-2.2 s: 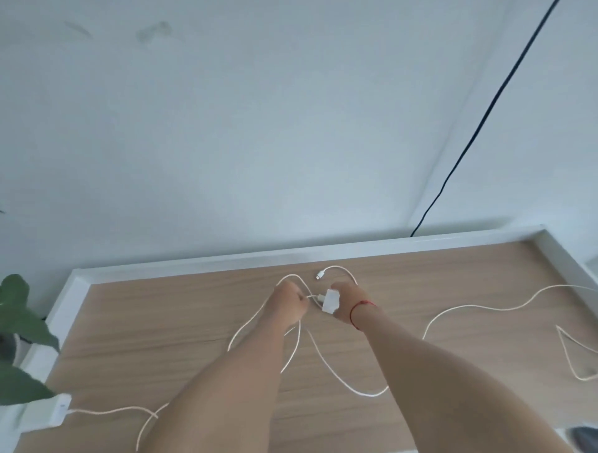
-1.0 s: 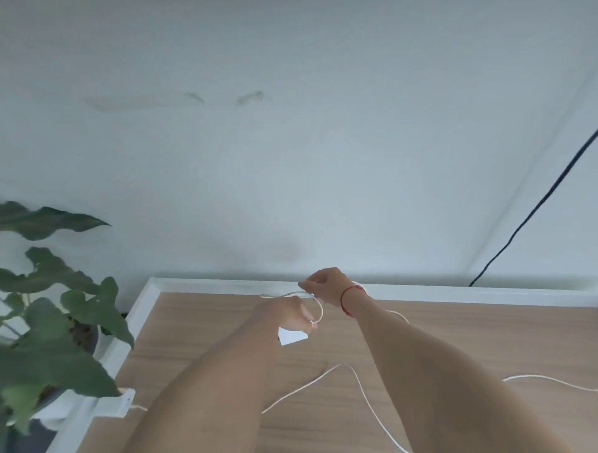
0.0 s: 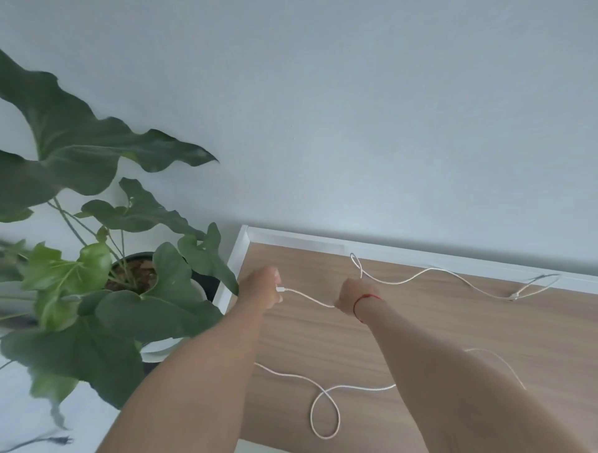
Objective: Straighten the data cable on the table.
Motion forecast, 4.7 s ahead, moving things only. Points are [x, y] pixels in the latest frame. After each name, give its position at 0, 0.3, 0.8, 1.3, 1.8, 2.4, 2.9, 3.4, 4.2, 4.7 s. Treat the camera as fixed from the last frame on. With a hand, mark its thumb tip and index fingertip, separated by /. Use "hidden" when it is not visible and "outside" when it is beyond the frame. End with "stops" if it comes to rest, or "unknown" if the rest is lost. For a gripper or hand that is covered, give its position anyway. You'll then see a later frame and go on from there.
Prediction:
white charger with cable: [278, 290] [269, 287] [263, 293] [254, 291] [250, 296] [254, 298] [274, 301] [286, 302] [291, 302] [300, 302]
left hand: [278, 297]/[276, 283] [256, 296]/[266, 289] [252, 304]/[253, 306] [305, 308]/[305, 309] [363, 302]/[362, 309] [381, 297]/[385, 298] [452, 304]/[456, 310] [490, 287]/[497, 294] [540, 280]/[529, 287] [541, 281]/[540, 287]
right hand: [344, 298]/[345, 298] [326, 316]/[327, 317] [323, 312]/[326, 315] [329, 304]/[332, 314] [377, 288]/[386, 304] [480, 297]/[478, 309] [502, 289]/[497, 301] [539, 279]/[566, 297] outside/[597, 289] outside

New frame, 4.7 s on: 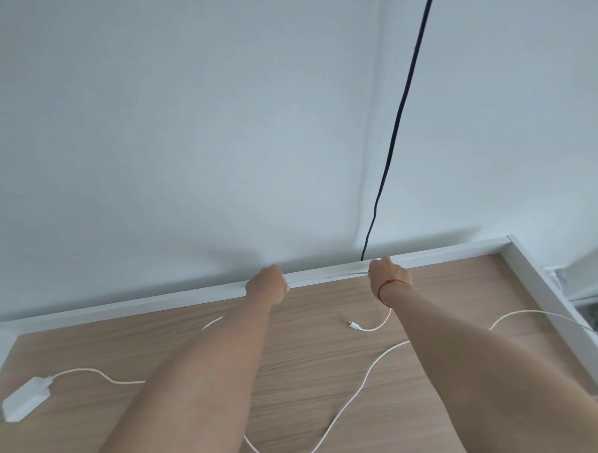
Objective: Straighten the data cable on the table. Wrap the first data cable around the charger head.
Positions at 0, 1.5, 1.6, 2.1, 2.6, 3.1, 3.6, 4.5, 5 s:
white charger with cable: [363, 383] [363, 383] [363, 383] [363, 383] [363, 383] outside [81, 420] [172, 359] [216, 297]
left hand: [282, 287]/[282, 293] [303, 303]/[301, 298] [306, 301]/[301, 297] [253, 315]/[244, 324] outside outside outside outside/[48, 442] [127, 404]/[109, 406]
right hand: [381, 273]/[375, 271] [403, 283]/[396, 283] [391, 283]/[388, 281] [316, 296]/[325, 289] outside/[82, 419] outside outside [88, 443]/outside [174, 389]/[188, 399]

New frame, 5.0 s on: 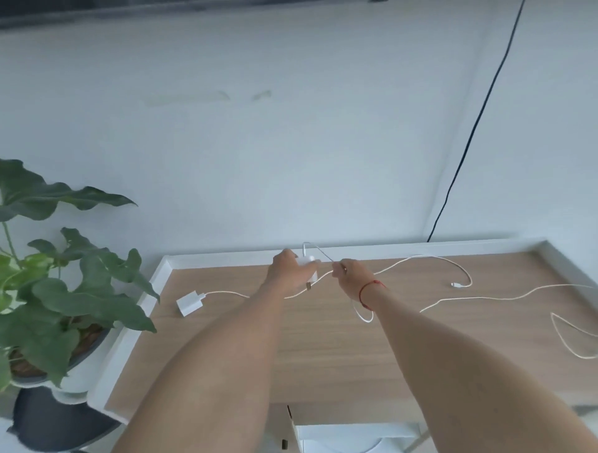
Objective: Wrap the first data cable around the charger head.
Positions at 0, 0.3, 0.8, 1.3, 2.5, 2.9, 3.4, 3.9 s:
white charger with cable: [308, 266] [337, 249] [350, 241] [349, 219] [341, 195] [342, 195] [333, 192] [336, 190]
left hand: [319, 261]/[301, 267] [349, 222]/[338, 242] [346, 219]/[354, 222] [359, 203]/[363, 198] [357, 177]/[359, 169] [356, 176]/[356, 167] [344, 173]/[346, 166] [349, 168]/[352, 164]
right hand: [338, 264]/[337, 280] [365, 245]/[361, 260] [364, 238]/[358, 242] [380, 210]/[367, 211] [372, 223]/[364, 229] [360, 197]/[353, 203] [350, 195]/[346, 202] [358, 163]/[358, 174]

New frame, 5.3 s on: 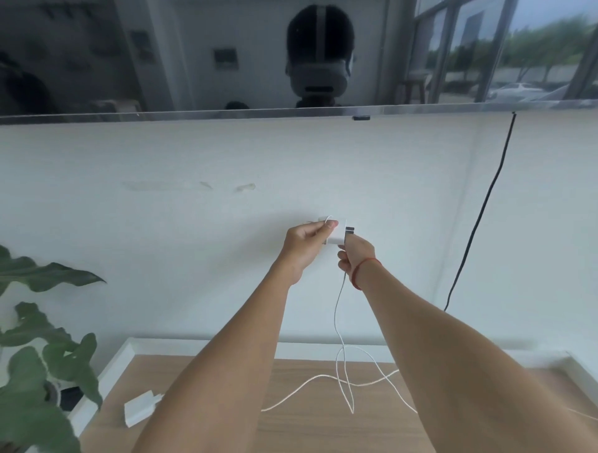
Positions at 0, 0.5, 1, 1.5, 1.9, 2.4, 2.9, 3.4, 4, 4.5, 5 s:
white charger with cable: [335, 232] [327, 239] [320, 248] [323, 242] [328, 235] [318, 238] [327, 199] [321, 211] [326, 220] [330, 216] [334, 196]
left hand: [335, 221]/[339, 225] [326, 227]/[330, 229] [318, 241]/[320, 244] [320, 231]/[326, 236] [330, 222]/[333, 229] [318, 228]/[321, 230] [321, 190]/[328, 190] [317, 202]/[324, 205] [322, 207]/[327, 213] [331, 202]/[336, 207] [328, 182]/[337, 191]
right hand: [343, 240]/[339, 242] [318, 257]/[309, 259] [313, 270]/[310, 280] [323, 228]/[328, 245] [322, 202]/[341, 226] [316, 206]/[321, 217] [323, 219]/[318, 232] [318, 233]/[317, 244] [329, 197]/[331, 216] [330, 182]/[329, 201] [337, 181]/[341, 193]

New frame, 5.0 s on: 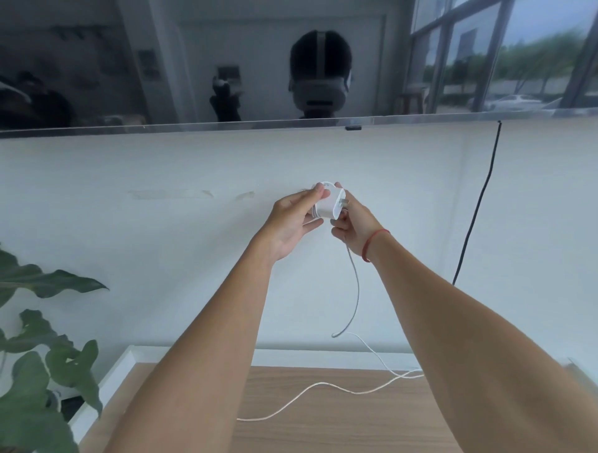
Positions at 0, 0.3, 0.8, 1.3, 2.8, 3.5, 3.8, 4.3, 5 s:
white charger with cable: [329, 202] [332, 193] [302, 200] [319, 207] [317, 196] [319, 207] [326, 182] [320, 180] [319, 195]
left hand: [323, 189]/[331, 198] [328, 180]/[336, 188] [306, 191]/[310, 195] [325, 191]/[326, 198] [318, 184]/[321, 187] [314, 190]/[321, 196] [314, 168]/[323, 174] [319, 169]/[320, 172] [319, 182]/[324, 189]
right hand: [332, 188]/[336, 199] [327, 218]/[321, 222] [316, 191]/[318, 213] [326, 177]/[328, 195] [324, 172]/[330, 194] [324, 174]/[319, 188] [337, 171]/[340, 191] [318, 200]/[315, 225] [326, 171]/[330, 182]

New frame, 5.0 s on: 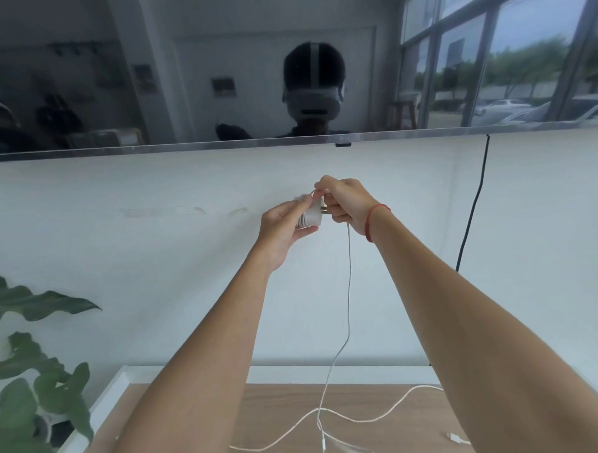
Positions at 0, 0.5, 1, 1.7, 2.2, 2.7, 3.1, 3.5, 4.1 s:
white charger with cable: [311, 211] [316, 209] [321, 188] [295, 197] [269, 218] [275, 214] [264, 183] [251, 194] [252, 211]
left hand: [311, 198]/[317, 205] [314, 195]/[319, 202] [311, 177]/[321, 180] [300, 188]/[302, 191] [273, 204]/[277, 211] [265, 197]/[271, 212] [249, 170]/[262, 177] [250, 183]/[254, 185] [248, 194]/[256, 200]
right hand: [318, 187]/[322, 198] [318, 180]/[328, 200] [328, 200]/[322, 220] [306, 193]/[307, 214] [275, 189]/[272, 204] [287, 189]/[301, 220] [269, 211]/[267, 243] [253, 210]/[251, 233] [261, 177]/[255, 195]

